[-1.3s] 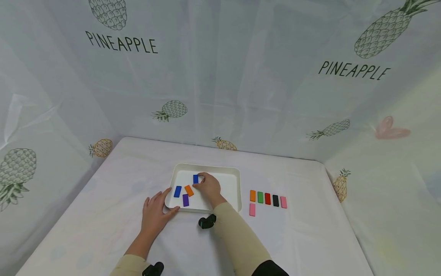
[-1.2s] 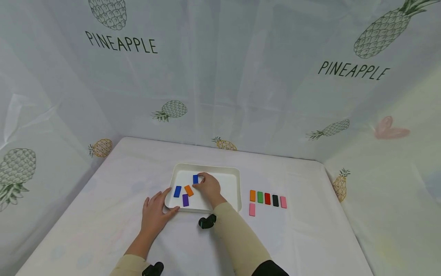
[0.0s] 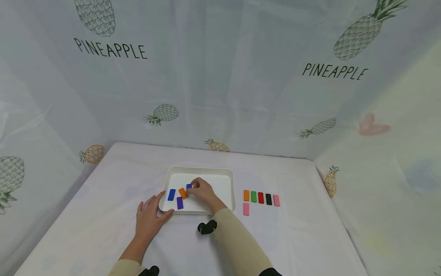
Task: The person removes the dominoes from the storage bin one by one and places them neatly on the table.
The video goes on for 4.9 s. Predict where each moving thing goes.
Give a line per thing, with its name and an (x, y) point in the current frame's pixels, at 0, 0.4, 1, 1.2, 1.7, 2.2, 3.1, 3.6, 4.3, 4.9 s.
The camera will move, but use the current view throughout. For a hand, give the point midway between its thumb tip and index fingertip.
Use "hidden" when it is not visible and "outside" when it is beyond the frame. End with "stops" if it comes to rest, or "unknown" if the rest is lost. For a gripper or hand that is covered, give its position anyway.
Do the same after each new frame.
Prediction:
blue domino: (189, 187) (186, 195) (195, 197) (198, 197) (210, 199) (221, 201) (246, 205) (254, 208) stops
right hand: (188, 190) (185, 199) (193, 201) (197, 202) (209, 202) (221, 204) (247, 208) (256, 211) stops

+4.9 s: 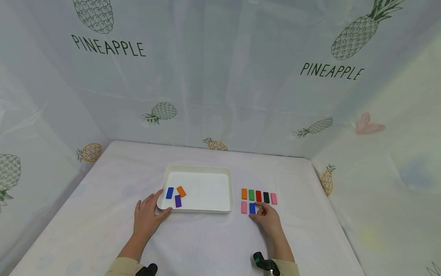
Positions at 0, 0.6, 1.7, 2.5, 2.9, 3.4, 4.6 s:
right hand: (254, 213) (254, 212) (251, 209) (211, 204) (194, 202) (184, 199) (178, 195)

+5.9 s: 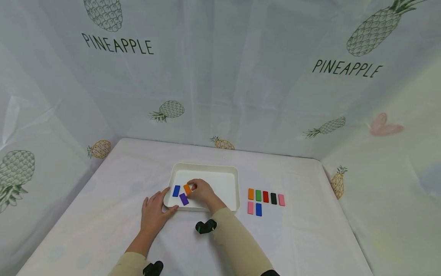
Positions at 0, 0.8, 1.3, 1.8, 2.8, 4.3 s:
orange domino: (187, 189) (190, 191) (194, 193) (209, 194) (257, 200) (268, 211)
right hand: (186, 193) (188, 195) (192, 196) (208, 196) (257, 202) (270, 214)

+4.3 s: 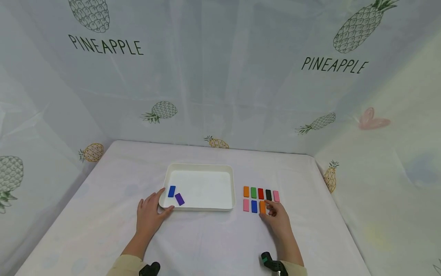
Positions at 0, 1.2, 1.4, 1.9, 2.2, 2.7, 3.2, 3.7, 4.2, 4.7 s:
right hand: (265, 211) (264, 211) (265, 210) (264, 206) (251, 203) (221, 202) (197, 203) (184, 204) (180, 202) (181, 200)

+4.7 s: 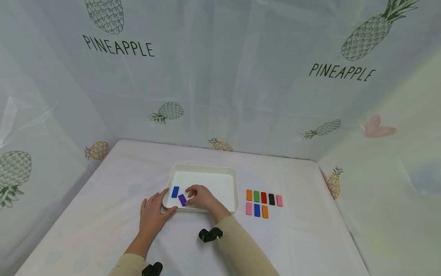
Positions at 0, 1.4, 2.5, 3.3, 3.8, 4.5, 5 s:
purple domino: (183, 200) (184, 200) (192, 192) (219, 195) (242, 201) (268, 210) (274, 213)
right hand: (185, 201) (184, 203) (193, 197) (219, 199) (243, 205) (271, 214) (278, 217)

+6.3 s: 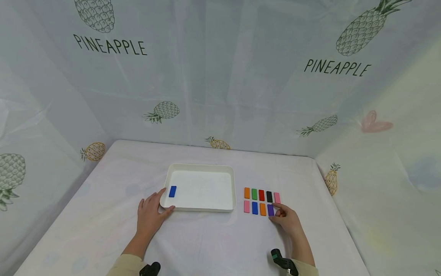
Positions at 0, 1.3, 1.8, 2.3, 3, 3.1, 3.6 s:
right hand: (275, 215) (224, 199) (202, 197) (182, 197) (173, 195) stops

